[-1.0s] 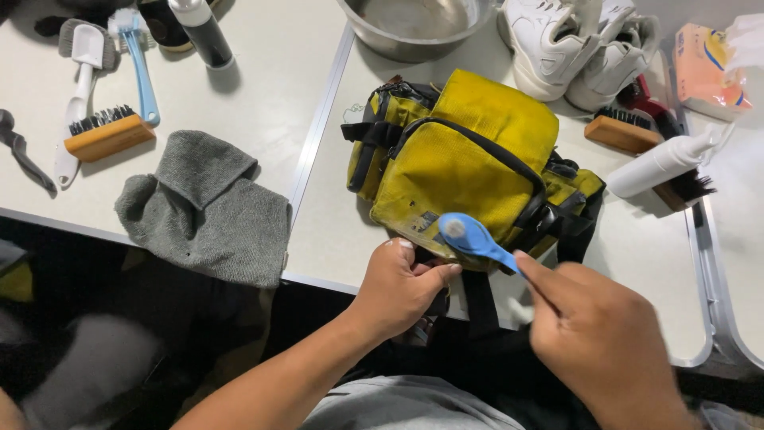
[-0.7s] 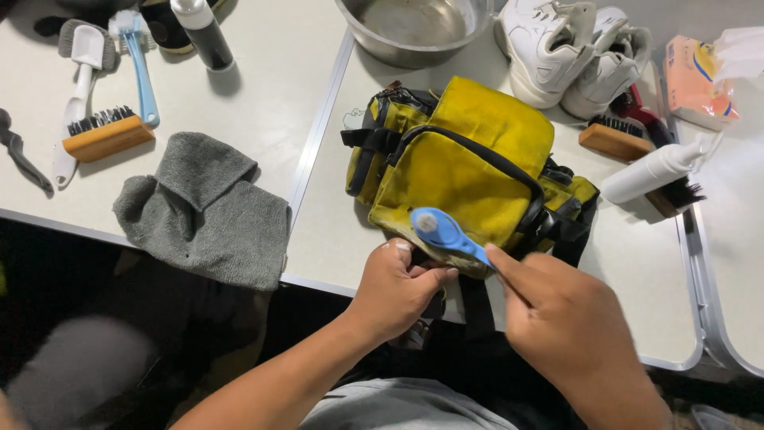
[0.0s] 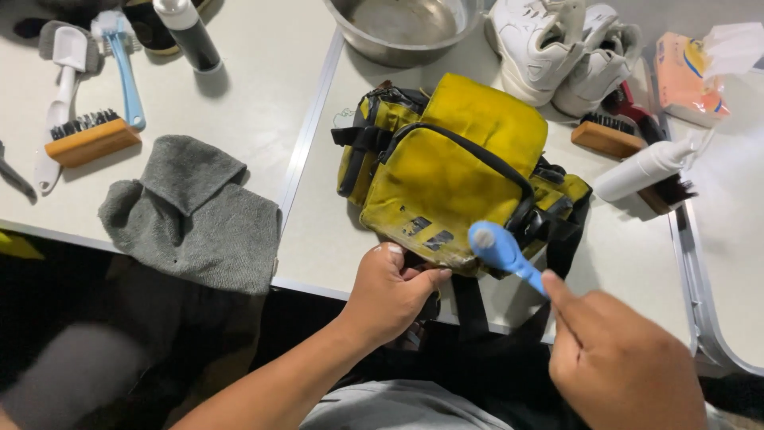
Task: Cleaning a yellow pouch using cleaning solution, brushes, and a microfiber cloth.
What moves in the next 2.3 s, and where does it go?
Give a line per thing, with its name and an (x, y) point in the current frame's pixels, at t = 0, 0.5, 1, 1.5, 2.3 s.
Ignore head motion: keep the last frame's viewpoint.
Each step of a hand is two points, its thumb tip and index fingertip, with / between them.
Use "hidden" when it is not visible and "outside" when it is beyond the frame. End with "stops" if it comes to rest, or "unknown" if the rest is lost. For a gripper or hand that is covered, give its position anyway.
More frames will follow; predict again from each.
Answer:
blue scrub brush with oval head: (506, 256) (521, 208) (496, 213) (476, 210) (504, 212)
left hand: (449, 271)/(439, 269) (450, 271)/(437, 269) (450, 270)/(425, 273) (448, 272)/(416, 276) (448, 272)/(424, 276)
right hand: (573, 311)/(545, 272) (571, 275)/(549, 235) (547, 273)/(525, 238) (540, 277)/(510, 232) (564, 282)/(534, 241)

